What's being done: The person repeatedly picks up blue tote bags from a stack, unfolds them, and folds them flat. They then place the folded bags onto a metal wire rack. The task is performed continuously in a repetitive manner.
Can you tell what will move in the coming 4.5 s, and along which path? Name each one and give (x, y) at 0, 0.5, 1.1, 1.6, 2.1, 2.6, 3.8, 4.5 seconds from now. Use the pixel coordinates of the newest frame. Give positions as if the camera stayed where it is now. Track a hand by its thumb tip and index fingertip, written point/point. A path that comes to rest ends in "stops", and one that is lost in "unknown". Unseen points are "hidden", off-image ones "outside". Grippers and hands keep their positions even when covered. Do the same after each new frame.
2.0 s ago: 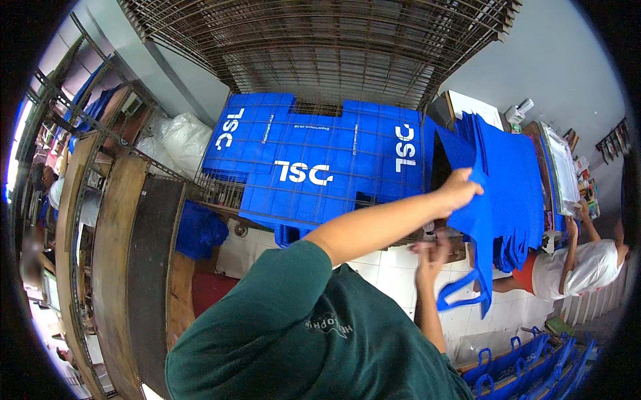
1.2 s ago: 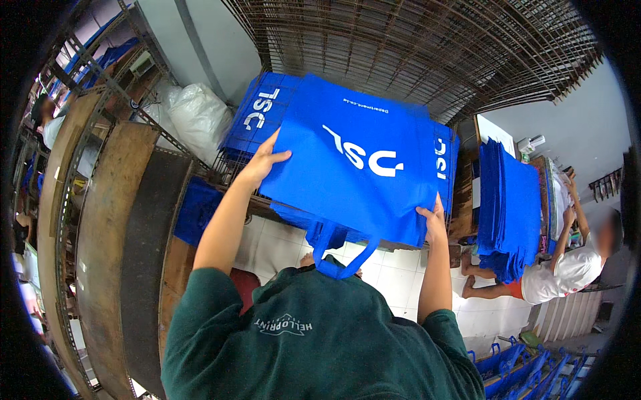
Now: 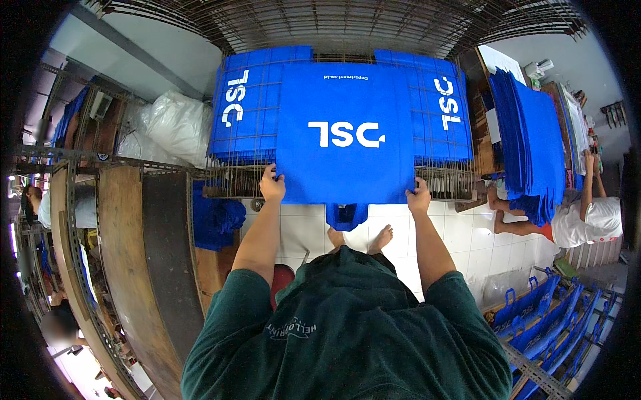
blue DSL tote bag: hidden hidden hidden (571, 158) (539, 170) (571, 171) (478, 134) (448, 106)
left hand: (281, 177)/(274, 165) (282, 177)/(274, 164) (280, 180)/(273, 168) (254, 212)/(232, 204) (302, 247)/(286, 237) (419, 209)/(412, 198) (421, 107)/(405, 50) (384, 141)/(376, 127)
right hand: (407, 192)/(416, 179) (410, 192)/(416, 180) (409, 193)/(415, 182) (479, 184)/(483, 179) (542, 226)/(538, 217) (590, 175)/(594, 165) (534, 170)/(531, 142) (481, 146)/(481, 139)

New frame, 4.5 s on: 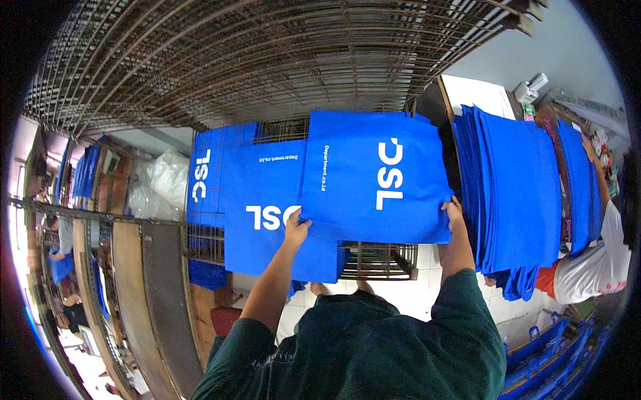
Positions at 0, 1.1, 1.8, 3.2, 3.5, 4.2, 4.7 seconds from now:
blue DSL tote bag: (381, 177) (375, 169) stops
left hand: (310, 222)/(304, 207) (318, 229)/(312, 228) (315, 226)/(310, 226) (277, 309)/(270, 306) (261, 313)/(254, 308) (276, 298)/(272, 291) (274, 301)/(270, 297)
right hand: (443, 207)/(449, 196) (452, 187)/(459, 178) (450, 188)/(453, 179) (418, 243)/(431, 232) (408, 269)/(419, 258) (402, 322)/(412, 316) (452, 270)/(460, 262)

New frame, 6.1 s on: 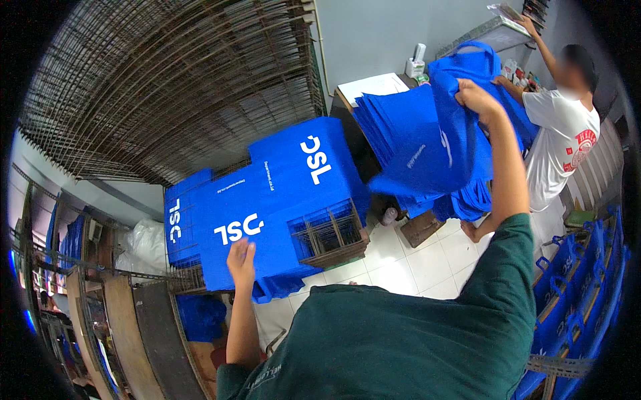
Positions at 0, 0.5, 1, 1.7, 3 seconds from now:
blue DSL tote bag: (441, 135) (438, 118) (322, 180) (125, 265) (122, 219)
left hand: (252, 245)/(247, 241) (321, 153)/(288, 127) (212, 113)/(234, 106) (41, 290)/(41, 272) (87, 249)/(89, 238)
right hand: (456, 99)/(448, 97) (530, 35)/(506, 20) (419, 41)/(407, 15) (264, 284)/(262, 315) (157, 200)/(154, 183)

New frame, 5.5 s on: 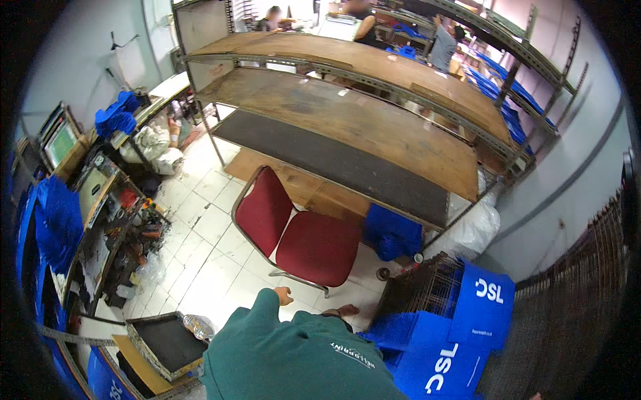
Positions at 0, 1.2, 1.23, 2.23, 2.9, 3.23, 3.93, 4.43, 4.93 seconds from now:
blue DSL tote bag: hidden hidden hidden hidden outside outside (470, 398) (476, 359) (445, 364)
metal wire rack shelf: (571, 320) (442, 363) stops
left hand: (293, 300)/(288, 293) (378, 292)/(382, 290) (379, 293)/(384, 291) (363, 336)/(370, 328) outside unknown
right hand: (542, 390)/(540, 396) outside outside unknown

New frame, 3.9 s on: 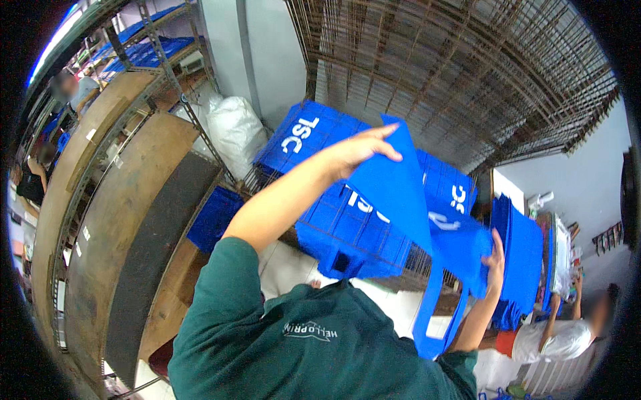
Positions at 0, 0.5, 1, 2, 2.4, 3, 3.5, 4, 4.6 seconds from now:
blue DSL tote bag: (421, 210) (373, 178) (369, 202) stops
left hand: (398, 158)/(404, 129) (316, 185)/(315, 161) (304, 214)/(302, 200) (304, 212)/(301, 199) (304, 212)/(300, 199) (304, 212)/(301, 200) (304, 211)/(300, 200) (289, 207)/(285, 199) (308, 243)/(303, 234)
right hand: (483, 261)/(492, 232) (425, 240)/(431, 228) (403, 263)/(408, 254) (406, 262)/(409, 254) (406, 262)/(409, 255) (408, 261)/(410, 255) (405, 263)/(408, 256) (435, 280)/(442, 276) (517, 320)/(507, 322)

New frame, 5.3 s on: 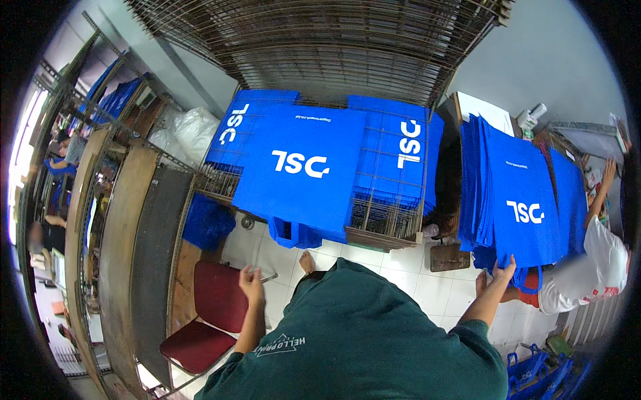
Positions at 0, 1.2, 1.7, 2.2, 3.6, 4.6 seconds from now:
blue DSL tote bag: (523, 205) (476, 188) (255, 213) (365, 125) (396, 142) (386, 143)
left hand: (255, 269)/(249, 265) (291, 205)/(334, 236) (240, 192)/(272, 171) (263, 98)/(284, 68) (336, 180)/(326, 175) (293, 226)/(284, 228)
right hand: (511, 254)/(510, 252) (605, 233)/(604, 205) (517, 307)/(528, 274) (491, 187)/(496, 159) (449, 197)/(456, 188) (394, 170)/(399, 159)

